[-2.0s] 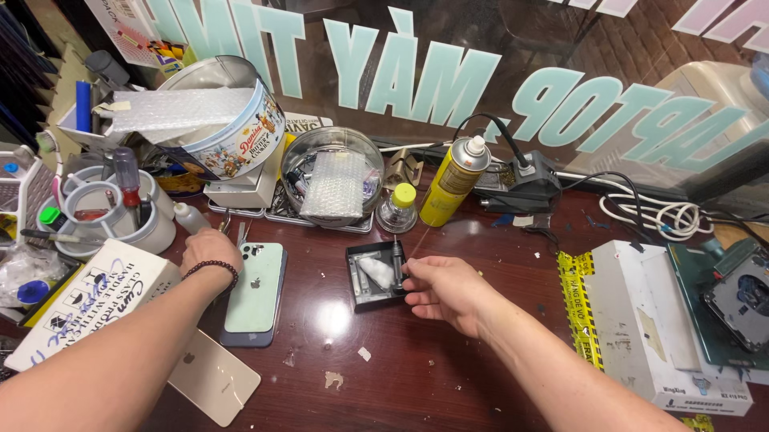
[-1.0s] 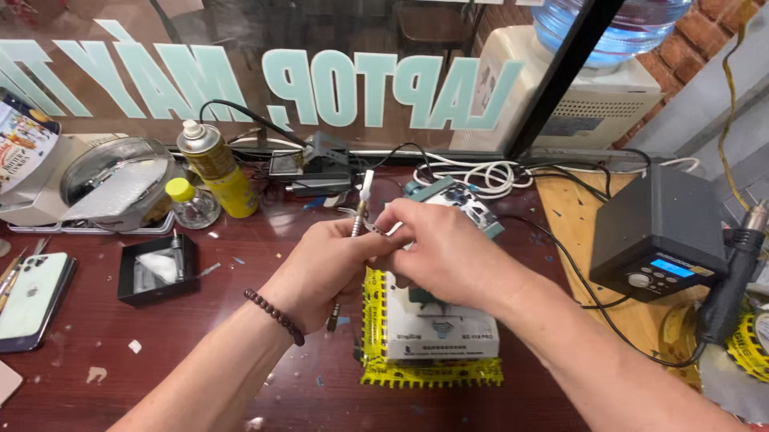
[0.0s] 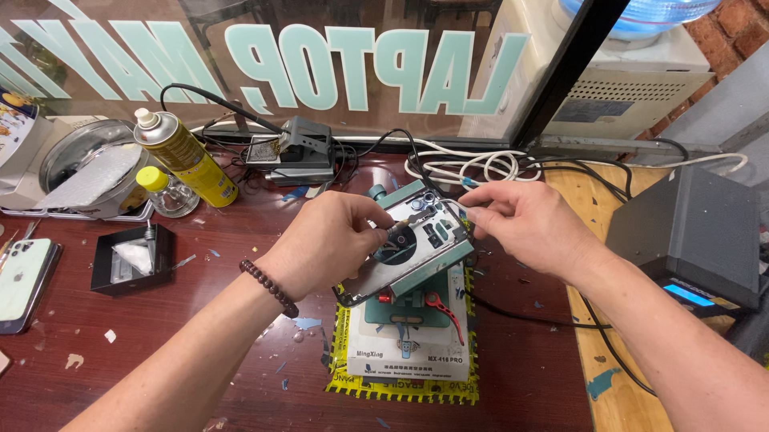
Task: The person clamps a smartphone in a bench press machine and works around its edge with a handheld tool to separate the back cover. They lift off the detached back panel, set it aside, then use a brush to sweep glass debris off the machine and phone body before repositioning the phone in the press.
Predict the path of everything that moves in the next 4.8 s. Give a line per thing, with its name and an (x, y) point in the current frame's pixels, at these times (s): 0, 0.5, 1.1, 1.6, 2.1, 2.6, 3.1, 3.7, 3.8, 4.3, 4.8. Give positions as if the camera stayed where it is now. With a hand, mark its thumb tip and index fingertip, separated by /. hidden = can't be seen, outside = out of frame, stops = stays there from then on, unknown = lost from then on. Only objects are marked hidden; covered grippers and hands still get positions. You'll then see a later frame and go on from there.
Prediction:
right hand: (471, 216)/(463, 209) (467, 214)/(457, 204) (458, 213)/(453, 213) (454, 209)/(450, 207) (458, 209)/(452, 202) (457, 205)/(463, 205) (455, 208)/(466, 206) stops

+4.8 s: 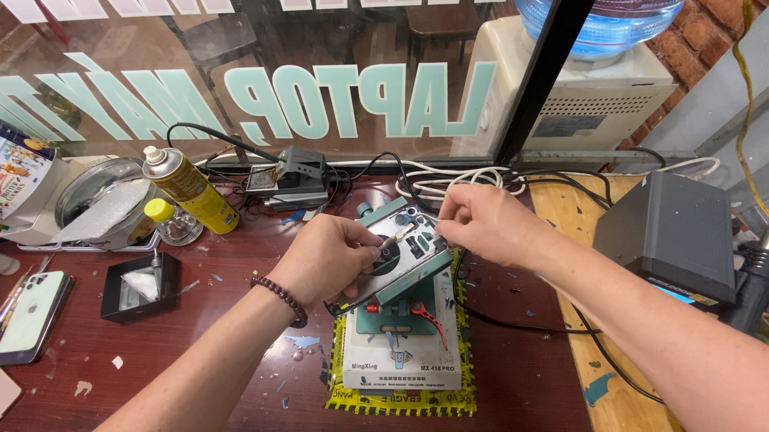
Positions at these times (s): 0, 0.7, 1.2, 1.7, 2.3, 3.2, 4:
silver tweezers with perforated handle: (431, 218) (429, 217) (429, 219) (460, 205) (436, 212) (431, 215) (420, 231)
right hand: (441, 227)/(451, 227) (439, 224)/(448, 226) (438, 229)/(447, 234) (468, 218)/(473, 221) (452, 221)/(457, 217) (441, 219)/(441, 222) (427, 233)/(436, 233)

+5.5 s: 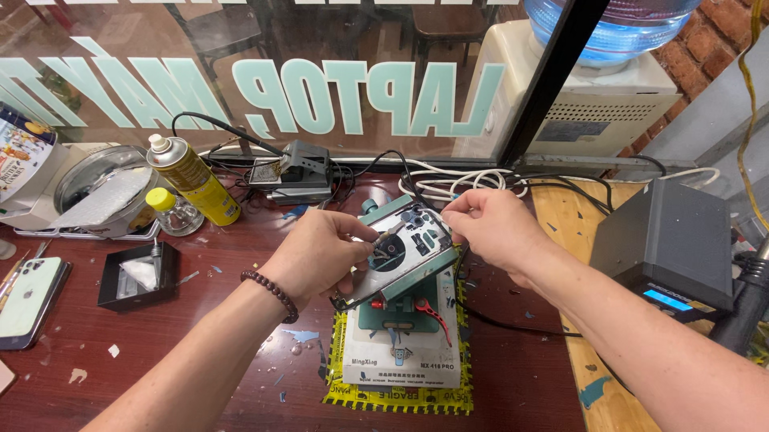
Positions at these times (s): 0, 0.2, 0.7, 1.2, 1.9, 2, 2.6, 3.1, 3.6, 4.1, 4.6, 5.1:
metal craft knife with brass collar: (381, 239) (375, 233) (374, 229) (298, 241) (300, 251) (299, 252) (294, 256) (360, 233) (382, 235) (387, 237) (380, 235) (382, 183)
silver tweezers with perforated handle: (436, 215) (433, 212) (443, 208) (459, 195) (451, 196) (452, 198) (446, 198) (431, 212) (430, 213) (427, 212) (428, 215) (439, 213)
left hand: (370, 251)/(378, 245) (364, 246)/(373, 242) (361, 243)/(371, 236) (322, 261)/(316, 271) (323, 270)/(315, 267) (323, 271)/(314, 268) (319, 273)/(313, 269) (352, 242)/(353, 245) (373, 244)/(375, 236) (376, 248)/(378, 238) (371, 246)/(372, 237) (377, 200)/(379, 200)
right hand: (447, 219)/(445, 225) (443, 214)/(445, 216) (454, 206)/(454, 214) (445, 207)/(447, 216) (438, 213)/(436, 212) (437, 212)/(436, 212) (435, 214)/(432, 216) (444, 217)/(442, 216) (440, 211)/(440, 209) (438, 211)/(437, 205) (440, 217)/(443, 214) (451, 221)/(456, 217)

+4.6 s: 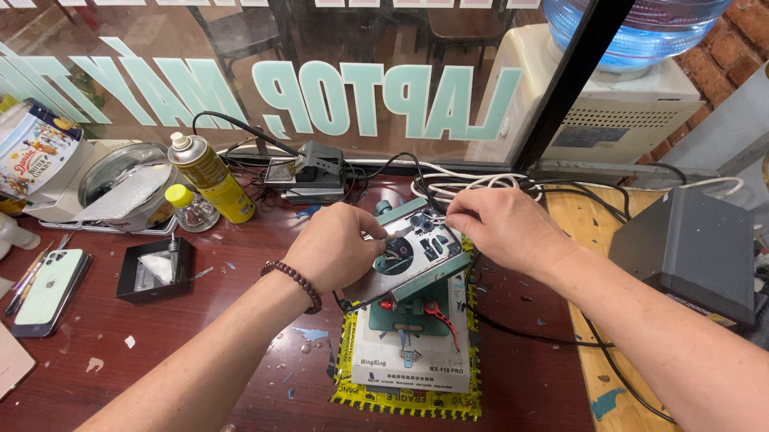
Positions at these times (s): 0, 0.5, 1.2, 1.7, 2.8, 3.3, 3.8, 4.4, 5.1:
metal craft knife with brass collar: (392, 238) (395, 185) (425, 184) (443, 184) (439, 186) (422, 213) (398, 250) (376, 283) (440, 312)
silver tweezers with perforated handle: (440, 218) (451, 217) (458, 246) hidden hidden (445, 230) (468, 248) (399, 284) (277, 307)
left hand: (383, 248)/(383, 239) (389, 202)/(391, 202) (452, 225)/(456, 210) (441, 223)/(449, 208) (436, 232)/(443, 205) (437, 213)/(438, 199) (420, 210)/(433, 228) (404, 202)/(420, 230) (303, 283)/(300, 285)
right hand: (453, 221)/(455, 219) (464, 225)/(469, 221) (464, 254)/(474, 258) (453, 250)/(466, 256) (447, 244)/(458, 249) (458, 236)/(468, 242) (474, 220)/(472, 217) (412, 219)/(393, 220) (444, 253)/(446, 252)

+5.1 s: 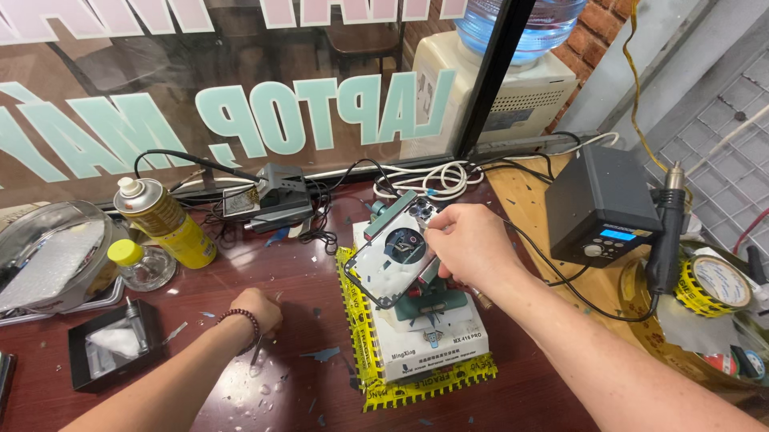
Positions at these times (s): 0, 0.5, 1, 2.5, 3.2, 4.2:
metal craft knife with brass collar: (443, 287) (482, 294) hidden (489, 289) (456, 268) hidden
left hand: (279, 315)/(275, 319) (411, 204)/(407, 196) (406, 214)/(404, 196) (385, 201)/(407, 194) (383, 206)/(408, 204) (382, 208)/(410, 205)

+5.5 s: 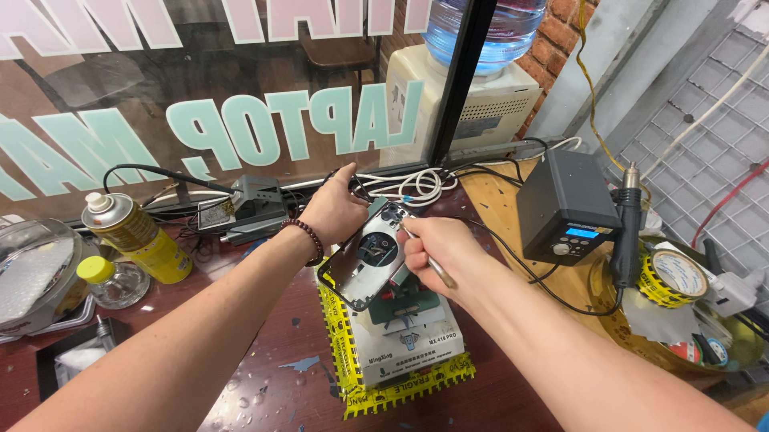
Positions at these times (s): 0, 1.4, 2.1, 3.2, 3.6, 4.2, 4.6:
metal craft knife with brass collar: (433, 263) (410, 152) (385, 152) (433, 171) (443, 219) (430, 171) (423, 168)
left hand: (361, 206)/(351, 164) (414, 266)/(350, 212) (416, 272)/(349, 209) (407, 275)/(348, 211) stops
right hand: (406, 220)/(405, 226) (393, 178)/(387, 179) (381, 186)/(375, 190) (408, 187)/(395, 189) (407, 226)/(396, 216) (402, 184)/(391, 192) (395, 183)/(386, 191)

